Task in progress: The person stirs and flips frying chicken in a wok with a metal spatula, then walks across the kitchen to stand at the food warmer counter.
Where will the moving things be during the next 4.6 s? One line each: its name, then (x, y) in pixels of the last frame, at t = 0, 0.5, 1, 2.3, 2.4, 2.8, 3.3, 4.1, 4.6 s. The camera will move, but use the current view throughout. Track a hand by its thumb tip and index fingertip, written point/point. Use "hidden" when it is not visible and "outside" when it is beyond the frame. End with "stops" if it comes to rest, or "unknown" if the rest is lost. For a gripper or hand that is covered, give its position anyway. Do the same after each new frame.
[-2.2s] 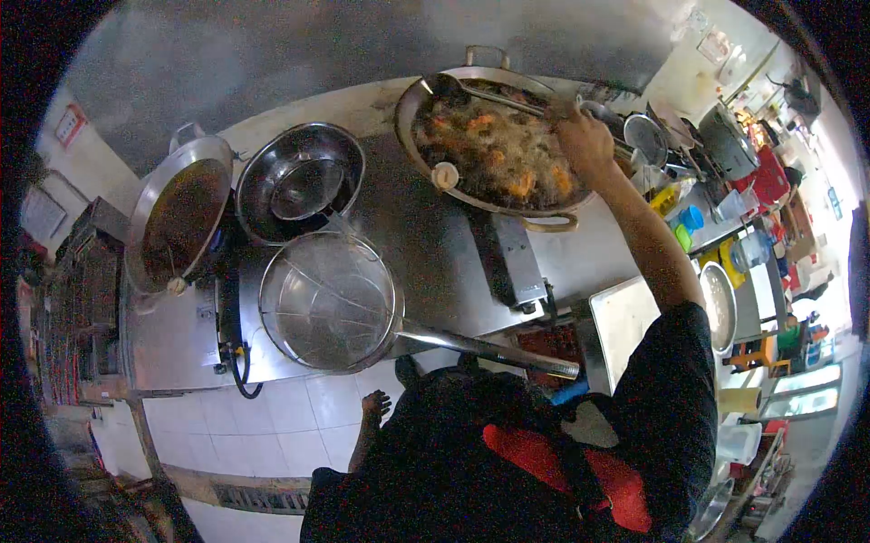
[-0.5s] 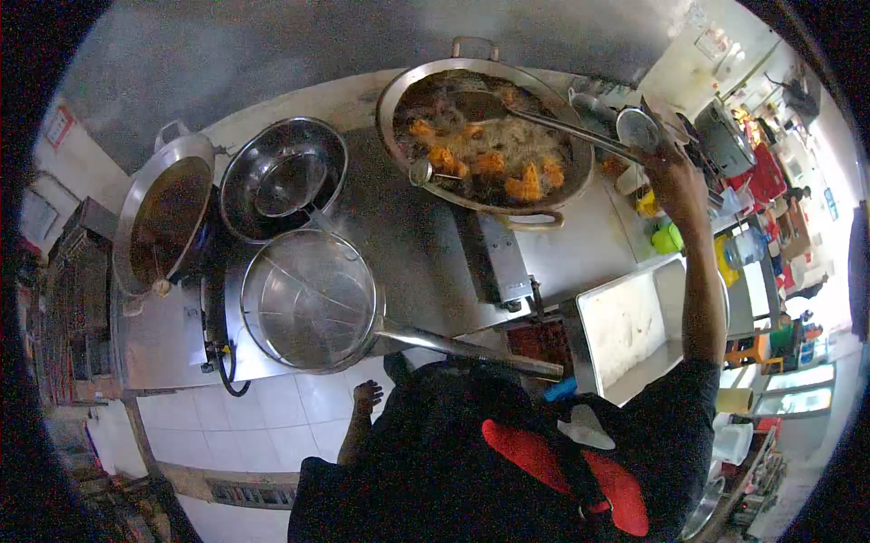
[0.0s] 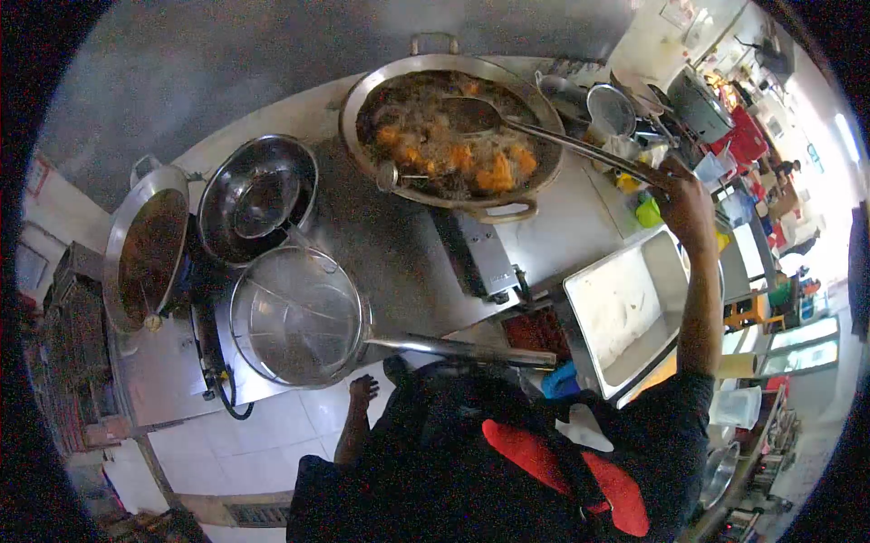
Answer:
long-handled metal spatula: (557, 138) (585, 156) (531, 143) (286, 236) stops
black gas burner valve knob: (521, 280) (521, 280) (521, 280) (521, 280) (521, 280) (516, 289) (515, 287) (461, 328) (464, 327)
left hand: (366, 375)/(372, 378) (371, 384)/(378, 385) (366, 378)/(374, 382) (363, 417)/(368, 420) (367, 423)/(373, 423) (375, 463)/(380, 464) (348, 463)/(352, 462) (342, 459)/(345, 461) (346, 458)/(344, 455)
right hand: (658, 187)/(649, 171) (680, 213)/(684, 203) (642, 208)/(633, 185) (573, 312)/(567, 313) (569, 335)/(564, 337) (499, 307)/(498, 304) (489, 308)/(498, 294) (433, 386)/(429, 375) (433, 387)/(431, 378)

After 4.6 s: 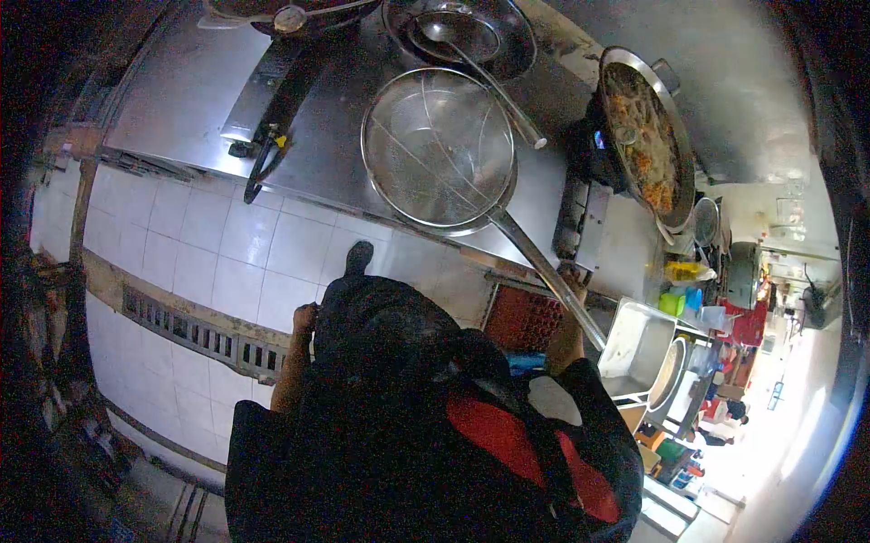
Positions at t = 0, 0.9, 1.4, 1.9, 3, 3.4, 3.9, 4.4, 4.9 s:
left hand: (320, 312)/(318, 308) (318, 308)/(316, 306) (317, 311)/(315, 308) (313, 306)/(313, 306) (300, 293)/(306, 296) (312, 289)/(318, 292) (347, 262)/(344, 269) (432, 494)/(429, 491) (413, 500)/(436, 489)
right hand: (577, 304)/(561, 294) (573, 305)/(558, 299) (567, 304)/(553, 301) (565, 304)/(551, 302) (528, 294)/(521, 299) (486, 341)/(480, 345) (430, 419)/(426, 423) (407, 478)/(400, 466) (428, 527)/(441, 504)

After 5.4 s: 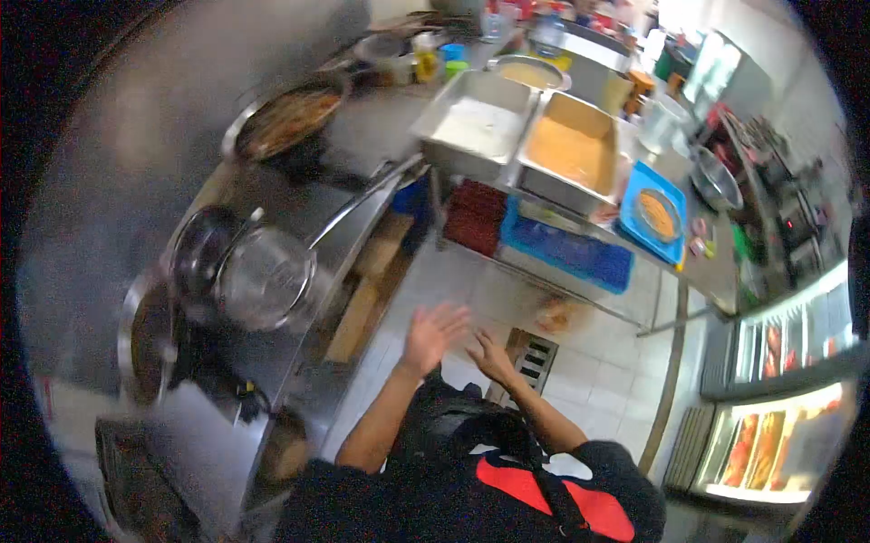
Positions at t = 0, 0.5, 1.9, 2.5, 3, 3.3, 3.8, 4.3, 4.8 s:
long-handled metal spatula: (231, 240) (231, 240) (231, 240) (231, 240) (224, 239) (213, 226) (257, 62) (323, 33) (341, 42)
left hand: (419, 306)/(454, 304) (408, 300)/(404, 308) (456, 276)/(456, 282) (397, 321)/(402, 328) (363, 376)/(370, 376) (400, 379)/(404, 376) (363, 338)/(368, 339) (377, 325)/(381, 326) (375, 335)/(382, 337)
right hand: (470, 350)/(477, 327) (487, 339)/(492, 338) (541, 241)/(540, 246) (422, 159)/(420, 160) (245, 226)/(241, 217) (226, 207)/(226, 203) (294, 26)/(286, 24) outside (372, 3)/(362, 7)

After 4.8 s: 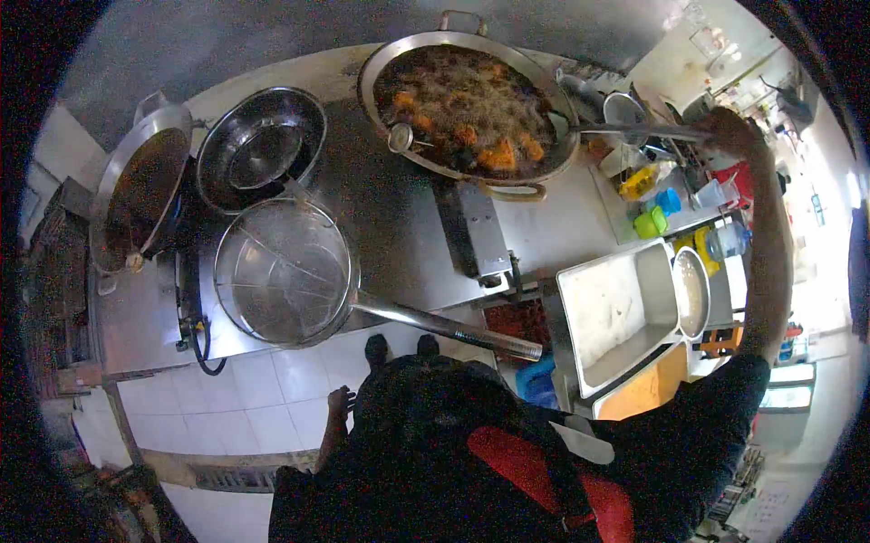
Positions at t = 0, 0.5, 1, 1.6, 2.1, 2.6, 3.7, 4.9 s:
long-handled metal spatula: (632, 130) (621, 111) (586, 134) (557, 133) (545, 137) (572, 145) (632, 132) (518, 135)
right hand: (710, 146)/(696, 130) (700, 100)/(691, 93) (659, 153)/(656, 140) (617, 159)/(617, 149) (610, 175)/(617, 164) (634, 189)/(646, 194) (700, 116)/(719, 112) (563, 170)/(570, 166)

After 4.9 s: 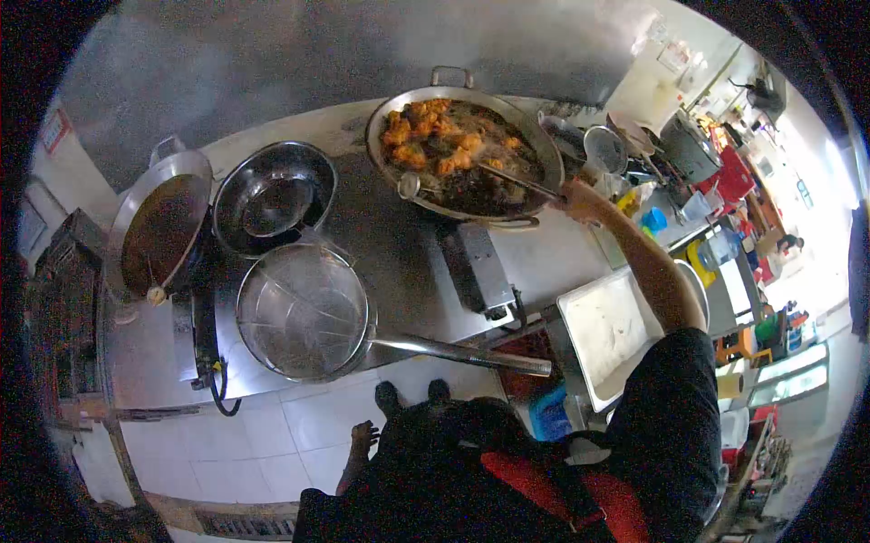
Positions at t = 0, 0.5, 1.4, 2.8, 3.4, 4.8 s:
long-handled metal spatula: (508, 178) (528, 180) (550, 126) (586, 173) (589, 192) (303, 228)
left hand: (367, 419)/(372, 423) (365, 415)/(370, 416) (366, 403)/(372, 405) (366, 428)/(370, 431) (370, 401)/(374, 402) (319, 427)/(323, 430)
right hand: (552, 203)/(557, 199) (585, 218)/(591, 213) (620, 173)/(617, 166) (667, 213)/(660, 200) (651, 234)/(645, 218) (343, 260)/(339, 252)

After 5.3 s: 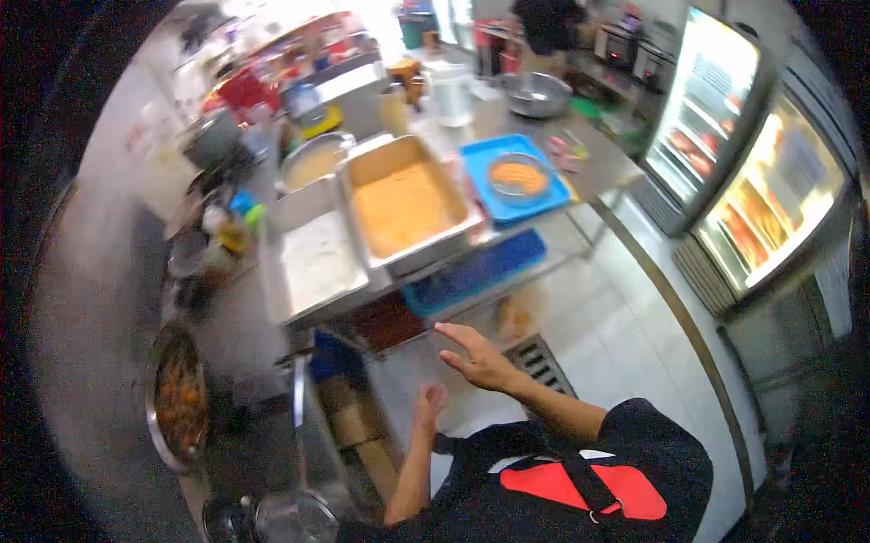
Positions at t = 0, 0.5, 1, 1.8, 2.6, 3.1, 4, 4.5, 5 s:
left hand: (423, 386)/(437, 385) (677, 294)/(675, 301) (686, 209)/(684, 215) (656, 139)/(659, 144) (564, 61)/(565, 63) (516, 56)/(517, 57) (475, 92)/(476, 95) (495, 69)/(496, 72) (475, 61)/(477, 63)
right hand: (446, 356)/(443, 327) (684, 331)/(686, 326) (683, 324)/(685, 327) (686, 172)/(686, 174) (618, 128)/(621, 129) (524, 55)/(520, 57) (505, 86)/(508, 91) (523, 59)/(526, 64) (493, 50)/(494, 53)

